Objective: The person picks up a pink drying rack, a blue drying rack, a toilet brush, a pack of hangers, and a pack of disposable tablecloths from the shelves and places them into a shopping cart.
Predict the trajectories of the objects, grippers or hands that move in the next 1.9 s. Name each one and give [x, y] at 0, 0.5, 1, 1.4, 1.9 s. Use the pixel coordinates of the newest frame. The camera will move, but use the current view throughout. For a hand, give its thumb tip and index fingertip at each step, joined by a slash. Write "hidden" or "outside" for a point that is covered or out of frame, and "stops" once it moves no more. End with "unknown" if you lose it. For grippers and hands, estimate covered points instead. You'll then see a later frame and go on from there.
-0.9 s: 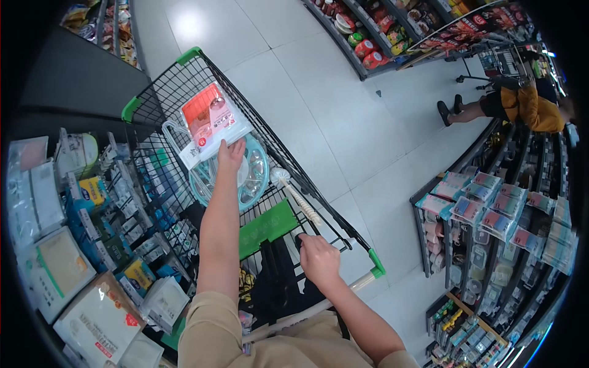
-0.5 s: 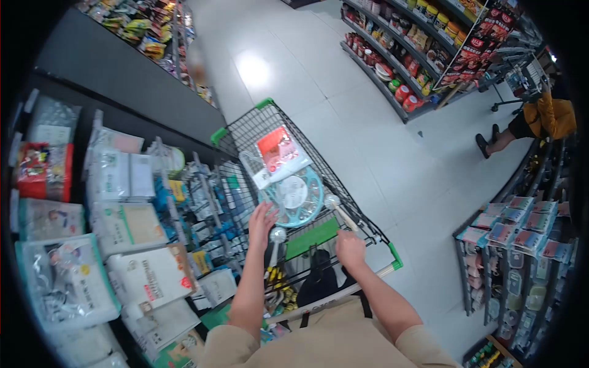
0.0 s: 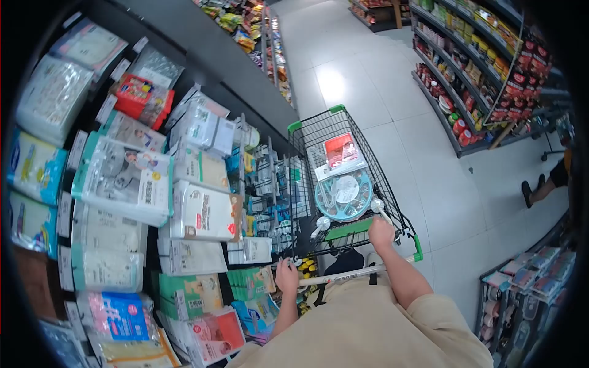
black wire shopping cart with green trim: [346, 195] [333, 196] [329, 194] [323, 194] [321, 185]
left hand: [292, 264]/[288, 258] [291, 260]/[287, 257] [292, 259]/[288, 255] [288, 253]/[285, 250] [285, 241]/[283, 238]
right hand: [375, 223]/[375, 224] [376, 219]/[377, 219] [376, 215]/[377, 214] [372, 210]/[373, 207] [369, 200]/[371, 199]

